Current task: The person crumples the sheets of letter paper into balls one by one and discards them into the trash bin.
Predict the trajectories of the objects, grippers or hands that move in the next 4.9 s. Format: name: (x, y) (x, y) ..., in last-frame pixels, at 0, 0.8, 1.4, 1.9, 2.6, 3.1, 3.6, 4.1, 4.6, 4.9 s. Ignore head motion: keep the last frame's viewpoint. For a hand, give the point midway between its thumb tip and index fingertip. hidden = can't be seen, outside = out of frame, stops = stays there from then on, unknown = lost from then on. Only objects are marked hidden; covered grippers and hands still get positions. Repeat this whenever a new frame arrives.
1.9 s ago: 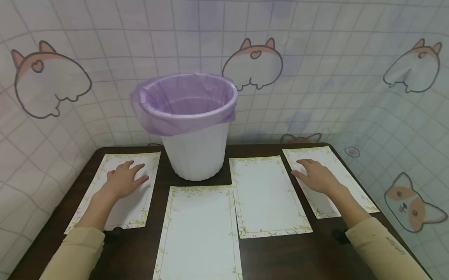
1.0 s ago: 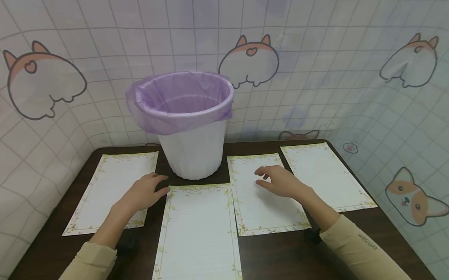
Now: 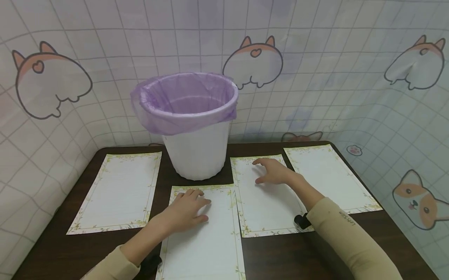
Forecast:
white letter paper with floral border: (270, 194) (270, 194) (267, 194) (261, 194) (256, 196) (254, 197) (248, 199) (248, 204) (247, 199) (245, 199)
left hand: (210, 208) (233, 226) (235, 223) (234, 214) (229, 196) (224, 190) (212, 187) (207, 182) (202, 191) (201, 197)
right hand: (252, 171) (261, 165) (262, 166) (264, 167) (264, 169) (267, 161) (271, 163) (279, 172) (284, 173) (283, 175)

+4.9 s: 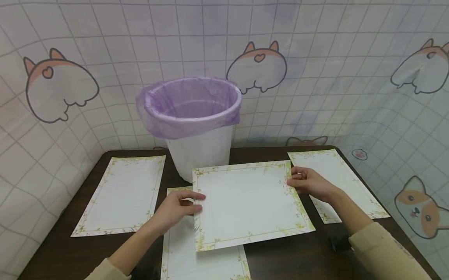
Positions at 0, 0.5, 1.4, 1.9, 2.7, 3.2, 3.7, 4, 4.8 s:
white letter paper with floral border: (248, 204) (244, 207) (239, 213) (236, 212) (234, 212) (234, 207) (238, 208) (236, 209) (228, 209)
left hand: (204, 201) (204, 204) (211, 206) (214, 206) (215, 200) (211, 187) (222, 194) (224, 190) (220, 189)
right hand: (287, 179) (283, 185) (259, 193) (249, 191) (242, 191) (241, 187) (236, 187) (232, 187) (238, 199)

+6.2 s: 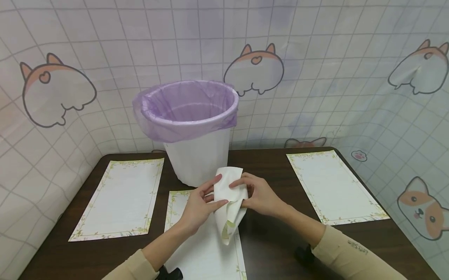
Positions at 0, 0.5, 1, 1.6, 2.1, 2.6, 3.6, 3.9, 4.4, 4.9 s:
white letter paper with floral border: (229, 203) (230, 195) (230, 192) (227, 192) (222, 190) (221, 189) (223, 183) (225, 183) (223, 181) (219, 179)
right hand: (232, 194) (232, 186) (234, 187) (235, 189) (228, 187) (224, 193) (226, 182) (228, 179) (225, 178) (221, 181)

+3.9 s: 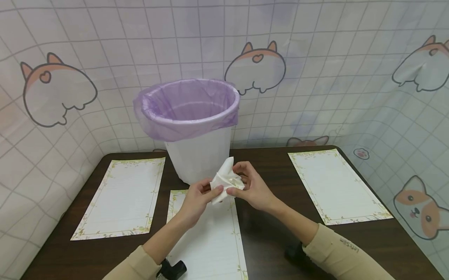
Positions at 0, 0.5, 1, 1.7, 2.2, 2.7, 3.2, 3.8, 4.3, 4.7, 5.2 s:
left hand: (222, 184) (222, 182) (221, 181) (224, 184) (223, 181) (220, 173) (222, 175) (220, 175) stops

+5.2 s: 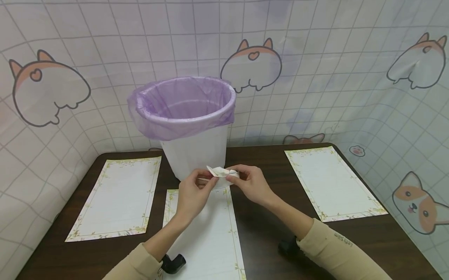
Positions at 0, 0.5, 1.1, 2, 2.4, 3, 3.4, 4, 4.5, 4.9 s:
right hand: (225, 174) (223, 176) (222, 185) (219, 183) (221, 182) (223, 181) (222, 178) (223, 172) stops

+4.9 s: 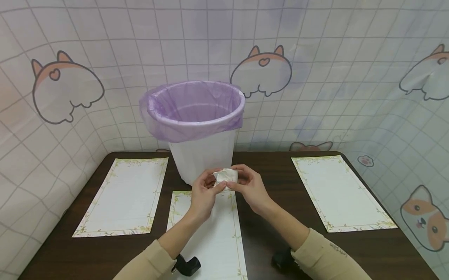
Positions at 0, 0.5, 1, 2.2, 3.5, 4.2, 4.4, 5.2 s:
white letter paper with floral border: (226, 177) (227, 172) (227, 175) (228, 177) (228, 175) (226, 170) (229, 169) (237, 163)
left hand: (224, 175) (224, 171) (223, 176) (223, 174) (226, 172) (223, 165) (224, 165) (200, 152)
right hand: (227, 175) (231, 170) (228, 174) (230, 171) (226, 177) (225, 170) (227, 169) (238, 163)

